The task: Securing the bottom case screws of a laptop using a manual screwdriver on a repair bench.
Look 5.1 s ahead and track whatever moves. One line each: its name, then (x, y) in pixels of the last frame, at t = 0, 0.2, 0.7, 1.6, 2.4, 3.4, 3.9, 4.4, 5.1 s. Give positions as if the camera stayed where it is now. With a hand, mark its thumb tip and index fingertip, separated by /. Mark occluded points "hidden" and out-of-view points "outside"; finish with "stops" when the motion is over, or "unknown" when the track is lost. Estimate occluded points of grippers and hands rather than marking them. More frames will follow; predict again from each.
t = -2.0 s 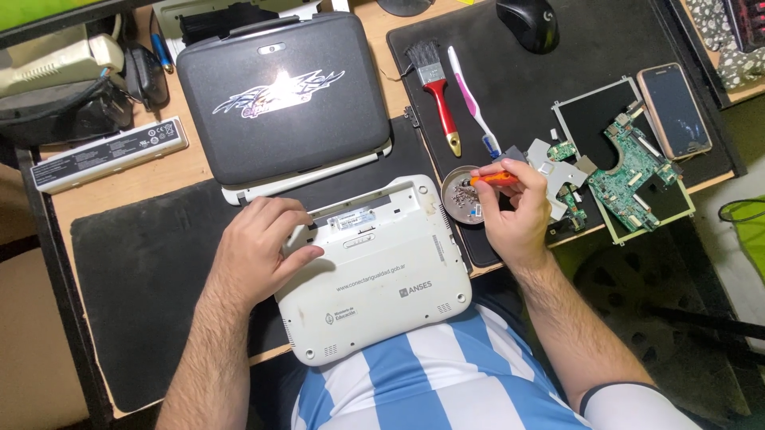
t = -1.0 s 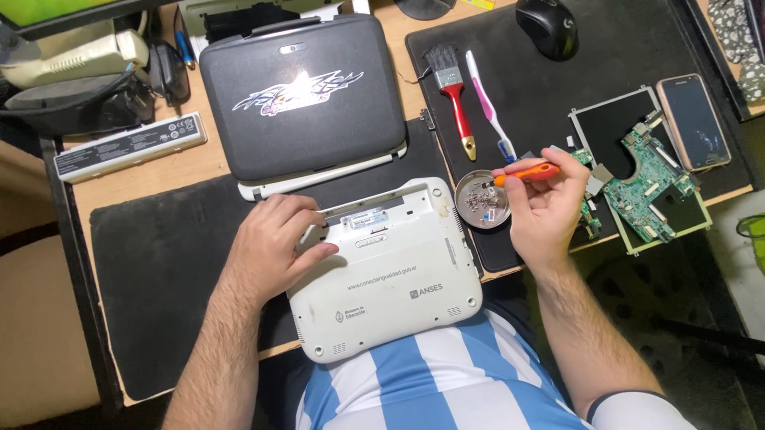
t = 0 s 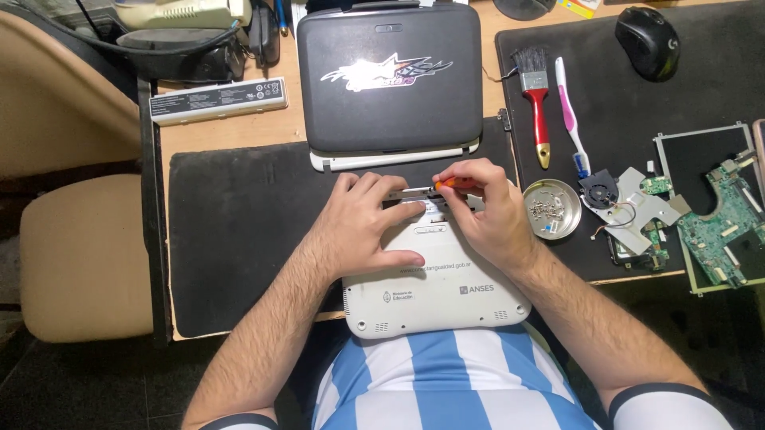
orange-red screwdriver: (454, 184) (452, 185) (451, 187) (454, 189) (453, 188) (449, 190) (448, 190) (441, 187) (428, 183)
right hand: (443, 189)/(457, 168) (440, 189)/(451, 170) (439, 190)/(449, 174) (442, 193)/(454, 176) (442, 194)/(452, 176) (440, 195)/(446, 177) (440, 196)/(443, 178) (437, 193)/(435, 175) (420, 193)/(418, 173)

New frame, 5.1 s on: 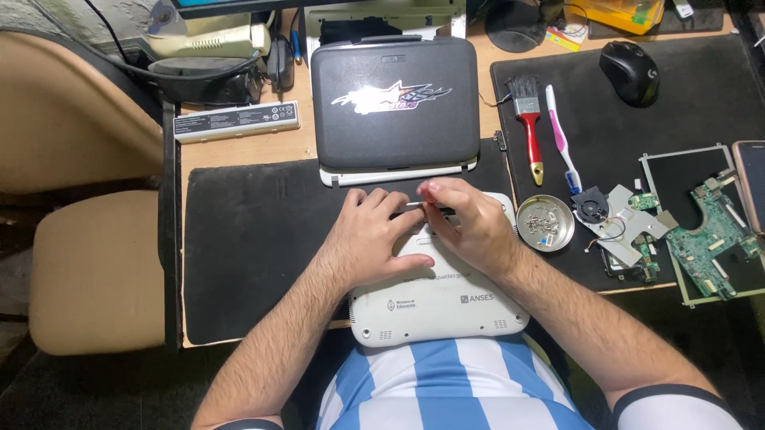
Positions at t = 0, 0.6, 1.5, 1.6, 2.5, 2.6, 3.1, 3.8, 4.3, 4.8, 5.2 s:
right hand: (423, 206)/(421, 186) (432, 207)/(428, 190) (426, 202)/(422, 186) (419, 205)/(414, 187) (433, 203)/(431, 187) (428, 203)/(428, 185) (432, 204)/(428, 188) (428, 204)/(425, 194) (433, 205)/(437, 191) (424, 207)/(427, 191) (431, 205)/(428, 191)

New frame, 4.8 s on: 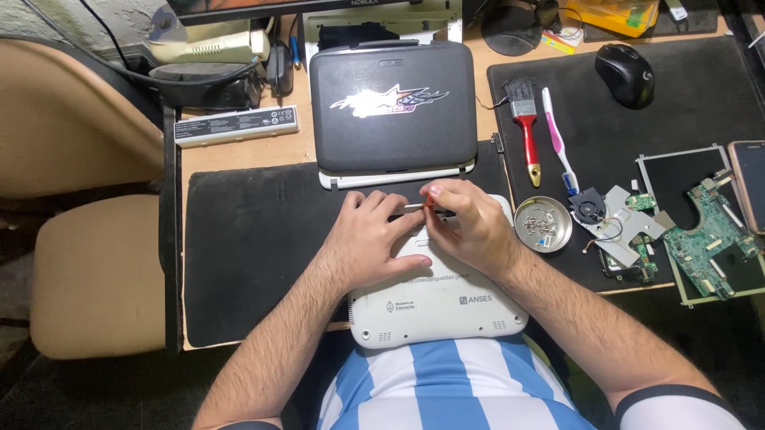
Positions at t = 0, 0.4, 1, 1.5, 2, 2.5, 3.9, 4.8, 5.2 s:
orange-red screwdriver: (429, 199) (428, 200) (435, 202) (505, 281) (617, 236) (593, 217) (593, 216) (592, 211) (546, 194)
left hand: (430, 261)/(419, 219) (431, 261)/(419, 219) (432, 262)/(422, 217) (432, 266)/(424, 216) (395, 206)/(383, 222) (388, 198)/(387, 216) (397, 210)/(391, 217) (391, 204)/(391, 208) (344, 197)/(360, 199)
right hand: (423, 208)/(425, 192) (430, 207)/(426, 192) (428, 207)/(422, 187) (482, 280)/(496, 266) (599, 238)/(652, 219) (578, 219)/(626, 200) (577, 218)/(618, 196) (580, 212)/(615, 197) (529, 201)/(571, 174)

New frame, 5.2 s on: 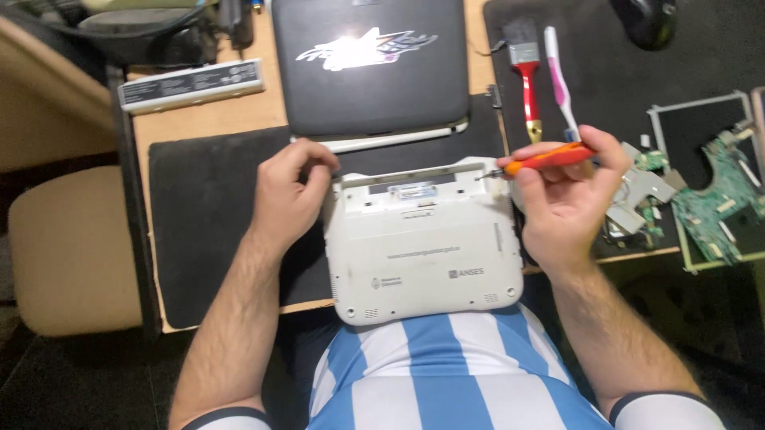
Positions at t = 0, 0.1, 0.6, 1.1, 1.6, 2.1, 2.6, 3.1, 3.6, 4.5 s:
orange-red screwdriver: (544, 159) (466, 152) (455, 117) (520, 135) (486, 144) (522, 143) (487, 152) (471, 157) (469, 157) (464, 162)
left hand: (318, 167)/(335, 169) (324, 176)/(338, 179) (338, 184)/(345, 183) (354, 190)/(367, 187) (359, 191)/(376, 195) (384, 206)/(387, 204) (384, 202)/(383, 200) (338, 161)/(348, 161) (317, 155)/(323, 148) (335, 165)/(341, 162)
right hand: (524, 167)/(575, 136) (450, 168)/(484, 119) (442, 138)/(464, 75) (506, 147)/(542, 98) (471, 160)/(508, 104) (507, 150)/(563, 110) (473, 164)/(507, 118) (458, 172)/(485, 124) (457, 171)/(483, 124) (452, 175)/(476, 133)

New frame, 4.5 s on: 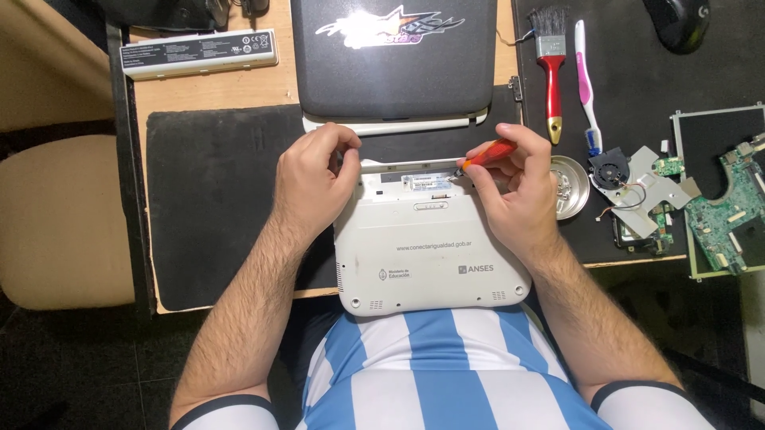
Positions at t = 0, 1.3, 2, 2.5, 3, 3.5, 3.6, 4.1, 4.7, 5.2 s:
orange-red screwdriver: (486, 155) (465, 160) (472, 160) (466, 160) (474, 163) (468, 161) (469, 162) (466, 162) (469, 166) (463, 163)
right hand: (472, 168)/(502, 125) (457, 163)/(468, 138) (455, 164)/(480, 150) (453, 163)/(473, 148) (455, 165)/(484, 151) (451, 164)/(472, 150) (452, 166)/(476, 153) (453, 164)/(467, 154) (454, 166)/(473, 153) (454, 168)/(464, 154)

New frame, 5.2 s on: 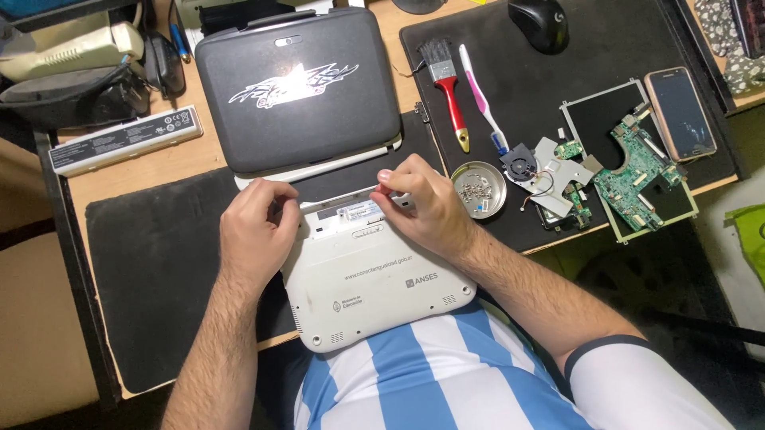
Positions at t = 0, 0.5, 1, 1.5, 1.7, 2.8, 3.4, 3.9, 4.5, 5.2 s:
orange-red screwdriver: (384, 189) (529, 155) (528, 167) (541, 162) (529, 162) (430, 180) (429, 186) (427, 187) (429, 187) (442, 177)
left hand: (288, 200)/(294, 196) (293, 203)/(302, 200) (294, 201)/(303, 199) (295, 202)/(303, 200) (318, 201)/(321, 197) (390, 203)/(387, 202) (393, 206)/(388, 202) (391, 206)/(386, 201) (396, 208)/(391, 195) (409, 230)/(395, 208)
right hand: (379, 195)/(380, 181) (507, 161)/(549, 132) (512, 171)/(540, 147) (522, 166)/(560, 141) (511, 167)/(561, 135) (411, 192)/(450, 154) (409, 197)/(452, 164) (405, 203)/(449, 166) (406, 199)/(454, 168) (431, 185)/(453, 160)

